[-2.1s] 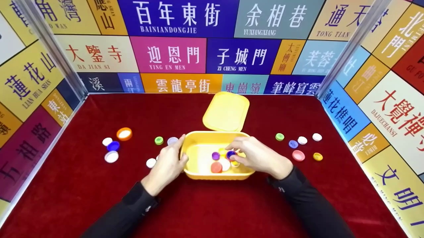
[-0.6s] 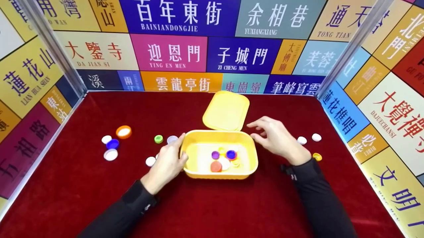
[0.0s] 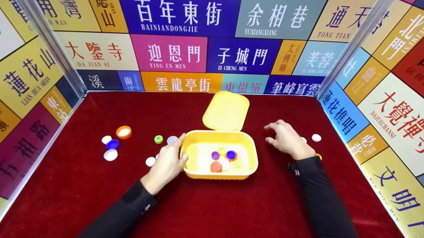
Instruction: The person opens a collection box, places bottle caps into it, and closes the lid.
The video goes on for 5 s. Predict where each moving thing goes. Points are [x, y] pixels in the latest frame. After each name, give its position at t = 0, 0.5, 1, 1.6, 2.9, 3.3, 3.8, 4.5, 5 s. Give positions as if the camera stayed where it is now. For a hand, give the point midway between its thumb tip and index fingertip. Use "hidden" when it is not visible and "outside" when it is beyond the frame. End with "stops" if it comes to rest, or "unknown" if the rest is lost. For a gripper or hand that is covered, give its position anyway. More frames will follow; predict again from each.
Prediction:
green bottle cap: hidden [278, 137] [277, 137] [268, 130] [224, 165] stops
right hand: [270, 131] [275, 134] [277, 135] [267, 128] [234, 152] [234, 149] [237, 144] [267, 121] [303, 121]

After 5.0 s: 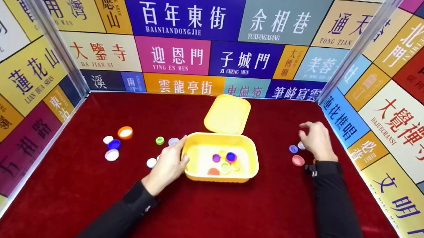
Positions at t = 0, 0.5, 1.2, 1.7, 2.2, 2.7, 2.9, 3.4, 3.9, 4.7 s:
white bottle cap: [317, 142] [316, 142] [310, 137] [289, 127] [248, 142] [235, 160] stops
right hand: [304, 126] [319, 137] [312, 132] [288, 123] [249, 140] [235, 153] [235, 152] [237, 151] [245, 141] [282, 135]

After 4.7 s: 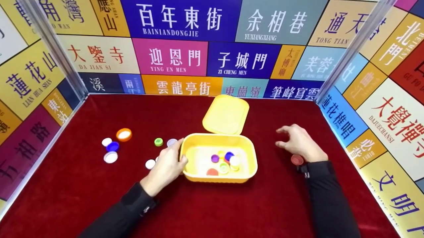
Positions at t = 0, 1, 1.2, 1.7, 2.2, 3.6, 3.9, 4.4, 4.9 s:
light blue bottle cap: hidden hidden hidden [265, 134] [230, 156] [223, 168] stops
right hand: [280, 134] [289, 145] [286, 142] [262, 133] [229, 155] [232, 150] [239, 143] [262, 130] [287, 127]

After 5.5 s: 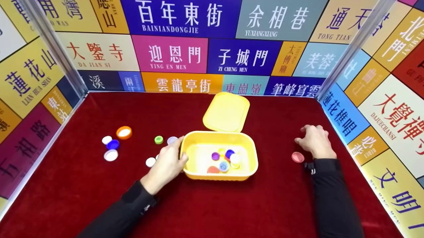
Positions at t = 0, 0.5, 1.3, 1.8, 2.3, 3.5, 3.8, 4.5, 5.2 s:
white bottle cap: hidden hidden [276, 130] [241, 147] [225, 162] stops
right hand: [303, 133] [306, 138] [275, 125] [240, 143] [231, 154] [248, 136] [267, 134] [315, 147] [318, 152]

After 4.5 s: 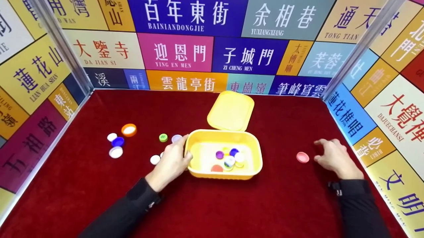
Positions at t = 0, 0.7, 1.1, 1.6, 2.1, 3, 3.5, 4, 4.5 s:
yellow bottle cap: hidden hidden [312, 146] [268, 139] [230, 157] [229, 161] stops
right hand: [320, 147] [323, 153] [313, 145] [267, 136] [233, 154] [238, 150] [249, 140] [276, 130] [290, 138]

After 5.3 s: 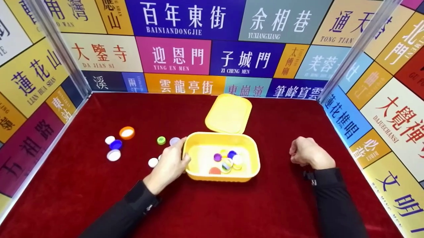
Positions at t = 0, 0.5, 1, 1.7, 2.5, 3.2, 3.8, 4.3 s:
pink bottle cap: [292, 150] [287, 145] [265, 140] [242, 151] [242, 155] stops
right hand: [297, 155] [287, 144] [261, 138] [240, 150] [241, 149] [249, 138] [252, 143] [254, 143]

